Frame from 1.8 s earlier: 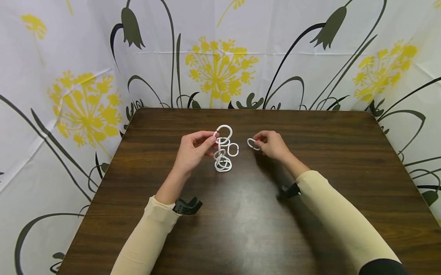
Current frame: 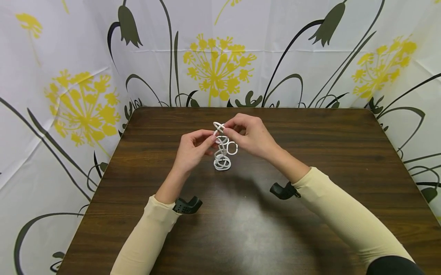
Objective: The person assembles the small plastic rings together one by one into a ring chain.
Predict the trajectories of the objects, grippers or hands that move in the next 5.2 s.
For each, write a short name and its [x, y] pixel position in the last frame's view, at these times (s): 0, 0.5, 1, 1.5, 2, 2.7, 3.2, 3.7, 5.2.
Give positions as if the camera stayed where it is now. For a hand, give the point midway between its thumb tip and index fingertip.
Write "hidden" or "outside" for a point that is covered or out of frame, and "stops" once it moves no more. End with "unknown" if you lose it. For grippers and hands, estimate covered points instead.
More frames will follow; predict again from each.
white plastic ring: [220, 128] [224, 121] [227, 120] [225, 123] [222, 130] [222, 133] [221, 135] stops
white plastic ring: [232, 148] [232, 148] [232, 148] [232, 148] [232, 148] [233, 148] [243, 153] [248, 154] [223, 129]
right hand: [216, 131] [219, 125] [223, 122] [222, 127] [218, 133] [226, 155] [232, 159] [242, 160] [217, 133]

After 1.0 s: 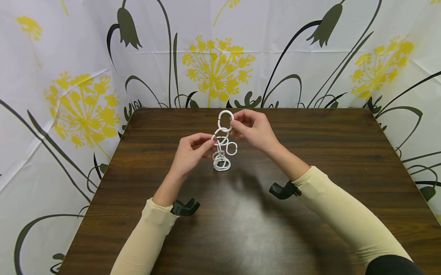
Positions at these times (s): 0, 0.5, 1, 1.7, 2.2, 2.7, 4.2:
white plastic ring: [226, 120] [223, 124] [221, 130] [222, 133] [221, 135] stops
white plastic ring: [232, 148] [232, 148] [232, 148] [232, 149] [242, 153] [248, 154] [222, 129]
right hand: [222, 123] [221, 128] [218, 134] [225, 155] [231, 159] [242, 160] [216, 133]

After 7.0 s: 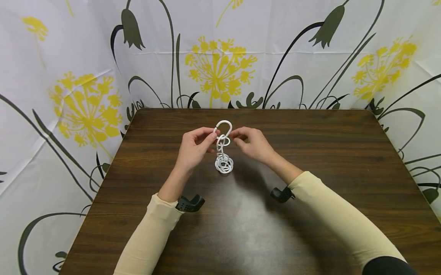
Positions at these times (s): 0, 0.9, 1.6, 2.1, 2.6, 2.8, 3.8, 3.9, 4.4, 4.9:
white plastic ring chain: [223, 156] [223, 156] [224, 156] [224, 156] [224, 156] [225, 156] [226, 155] [228, 155] [235, 158] [241, 161]
white plastic ring: [221, 143] [222, 143] [221, 143] [221, 144] [224, 143] [224, 144] [226, 143] [229, 146] [245, 145] [254, 148]
white plastic ring: [224, 130] [225, 130] [225, 130] [224, 130] [222, 131] [222, 131] [227, 133] [233, 133] [246, 135] [259, 139]
white plastic ring: [223, 141] [233, 150] [236, 136] [237, 113] [225, 124] [224, 126] [231, 122] [232, 121] [247, 123] [263, 126]
left hand: [210, 134] [212, 134] [211, 134] [210, 133] [212, 134] [212, 134] [213, 138] [211, 139] [210, 153] [207, 157]
right hand: [223, 139] [223, 155] [227, 138] [232, 112] [218, 130] [216, 130] [227, 119] [228, 119] [242, 122] [258, 127]

